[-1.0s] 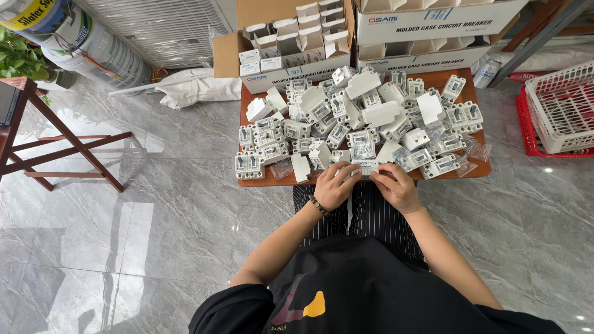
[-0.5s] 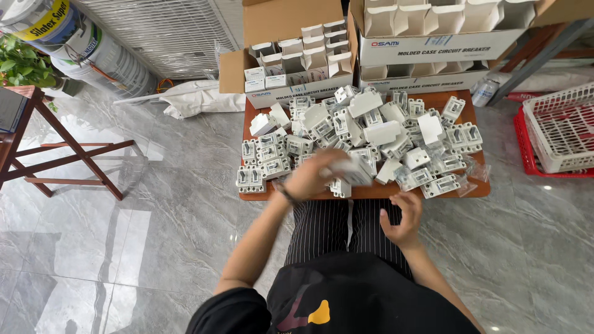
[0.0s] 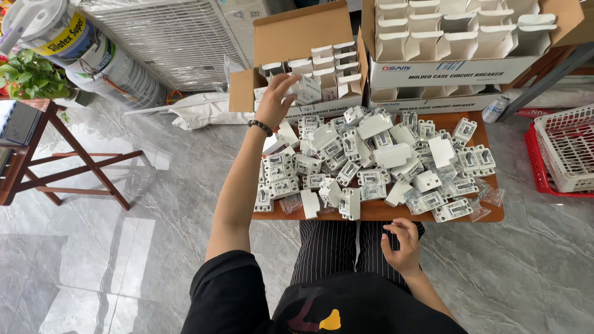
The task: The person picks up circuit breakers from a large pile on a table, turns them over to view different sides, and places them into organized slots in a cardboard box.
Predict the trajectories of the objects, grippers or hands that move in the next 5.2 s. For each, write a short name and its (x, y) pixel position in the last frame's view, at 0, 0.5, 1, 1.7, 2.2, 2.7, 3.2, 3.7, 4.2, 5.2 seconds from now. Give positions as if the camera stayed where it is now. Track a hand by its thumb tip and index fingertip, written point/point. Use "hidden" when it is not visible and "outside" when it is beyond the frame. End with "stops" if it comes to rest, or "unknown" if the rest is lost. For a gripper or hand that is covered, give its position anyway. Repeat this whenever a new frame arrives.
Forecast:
small white carton with printed label: (304, 90) (304, 87) (307, 97) (306, 111) stops
small white carton with open flaps: (350, 86) (350, 86) (350, 86) (345, 85) (378, 216) (383, 217) (376, 226) stops
white circuit breaker: (353, 146) (353, 146) (353, 146) (353, 146) (353, 146) (353, 146) (353, 146) (348, 148) (355, 189) (377, 209)
left hand: (293, 93)/(298, 74) (296, 80)/(305, 71) (305, 107)/(311, 102) (337, 91)/(339, 77) (373, 214)/(375, 196) (371, 215)/(376, 202) (346, 158)/(347, 135) (348, 163)/(347, 126) (360, 208)/(348, 160) (379, 229)/(385, 214)
right hand: (385, 233)/(386, 226) (387, 233)/(386, 226) (387, 234)/(386, 229) (389, 229)/(386, 227) (384, 225)/(394, 213) (380, 217)/(388, 203) (383, 233)/(405, 215) (386, 227)/(405, 212) (384, 182)/(356, 177) (391, 185)/(362, 196)

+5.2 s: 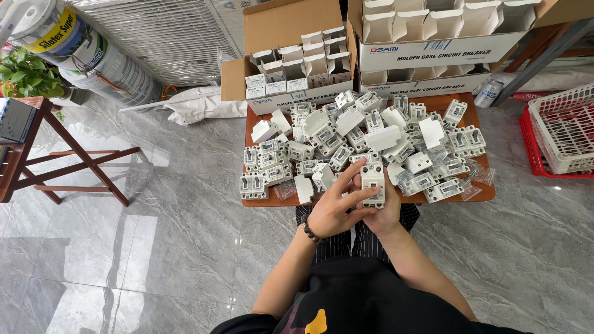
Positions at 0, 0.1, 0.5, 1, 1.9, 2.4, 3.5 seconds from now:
white circuit breaker: (372, 185) (372, 184) (372, 187) (366, 189) (367, 198) (363, 181) (358, 188)
left hand: (376, 206)/(380, 189) (374, 206)/(380, 195) (377, 201)/(376, 192) (364, 185)/(360, 181) (348, 201)/(352, 176) (347, 192)/(346, 165) (340, 196)/(336, 169)
right hand: (387, 164)/(359, 176) (386, 165)/(359, 176) (386, 167)/(363, 174) (381, 170)/(355, 180) (375, 168)/(351, 195) (405, 184)/(376, 167) (381, 201)/(387, 173)

